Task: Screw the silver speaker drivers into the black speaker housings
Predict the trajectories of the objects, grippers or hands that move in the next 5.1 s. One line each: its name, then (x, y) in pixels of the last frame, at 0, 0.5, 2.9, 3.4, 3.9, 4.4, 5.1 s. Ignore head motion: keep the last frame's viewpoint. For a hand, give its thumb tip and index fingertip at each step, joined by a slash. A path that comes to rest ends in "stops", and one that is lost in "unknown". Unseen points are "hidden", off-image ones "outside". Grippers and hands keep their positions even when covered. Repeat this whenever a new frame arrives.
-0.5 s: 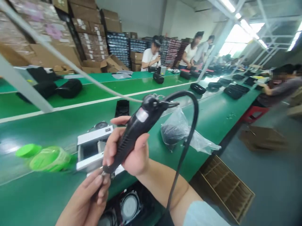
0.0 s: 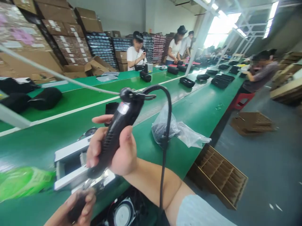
black electric screwdriver: (115, 133) (113, 136) (69, 141) (57, 160) (68, 162) (73, 163) (76, 165)
handful of black screws: hidden outside (79, 198) (85, 206) (87, 206) (85, 213) (77, 224)
right hand: (128, 126)/(97, 120) (136, 130)/(93, 128) (93, 131)/(43, 131) (83, 152)/(29, 150) (97, 159)/(42, 153) (104, 161)/(47, 156) (109, 160)/(48, 155)

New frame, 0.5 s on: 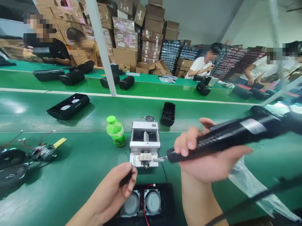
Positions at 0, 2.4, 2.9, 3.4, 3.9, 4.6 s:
black electric screwdriver: (224, 137) (201, 124) (201, 135) (204, 139) (204, 142) (206, 144)
handful of black screws: (126, 179) (146, 160) (143, 167) (144, 169) (142, 172) (140, 176)
left hand: (134, 164)/(133, 172) (149, 139)/(153, 147) (147, 149)/(148, 157) (149, 149)/(151, 157) (149, 156)/(153, 158) (147, 158)/(149, 166)
right hand: (263, 146)/(205, 121) (243, 130)/(184, 109) (244, 143)/(179, 118) (245, 154)/(181, 123) (246, 158)/(183, 126) (260, 162)/(188, 127)

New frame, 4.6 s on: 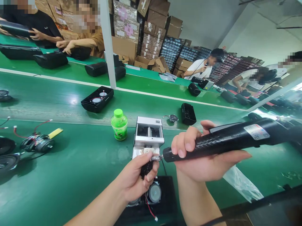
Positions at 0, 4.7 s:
black electric screwdriver: (222, 140) (221, 122)
handful of black screws: (147, 168) (144, 159)
left hand: (155, 152)/(154, 160) (156, 150)/(156, 147)
right hand: (268, 154)/(206, 124) (254, 138)/(200, 114)

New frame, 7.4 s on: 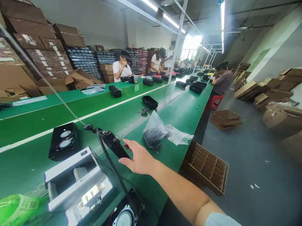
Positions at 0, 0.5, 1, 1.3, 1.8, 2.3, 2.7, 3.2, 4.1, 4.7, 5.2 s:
black electric screwdriver: (115, 145) (104, 156) stops
clear plastic bag of black screws: (154, 133) (156, 135) (153, 156) (156, 160) (156, 158) (154, 156) (153, 156) (152, 158) (150, 157) (153, 159) (154, 159)
right hand: (122, 156)/(123, 145) (161, 133)/(160, 127) (144, 149)/(144, 142) (153, 153)/(154, 147) (153, 152)/(152, 148) (153, 155)/(152, 152) (153, 157)/(153, 151) (150, 154)/(150, 148) (146, 153)/(148, 146) (155, 149)/(157, 144) (160, 145)/(162, 141)

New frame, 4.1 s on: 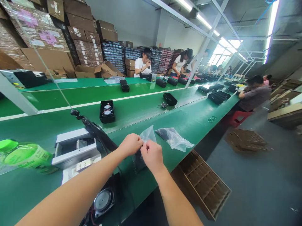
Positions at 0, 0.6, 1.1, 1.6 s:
left hand: (145, 141)/(141, 139) (142, 141)/(138, 142) (138, 144)/(134, 146) (139, 137)/(135, 149)
right hand: (140, 146)/(144, 140) (148, 145)/(152, 140) (154, 142)/(158, 139) (154, 136)/(156, 133)

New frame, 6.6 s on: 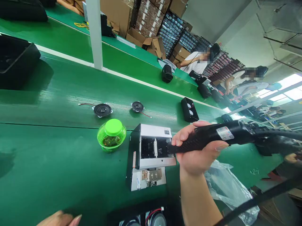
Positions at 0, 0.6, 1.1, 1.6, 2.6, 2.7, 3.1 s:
black electric screwdriver: (210, 137) (217, 140) (198, 133) (289, 156) outside hidden outside
right hand: (229, 143)/(196, 126) (249, 162)/(204, 126) (222, 138)/(191, 121) outside/(262, 130) unknown

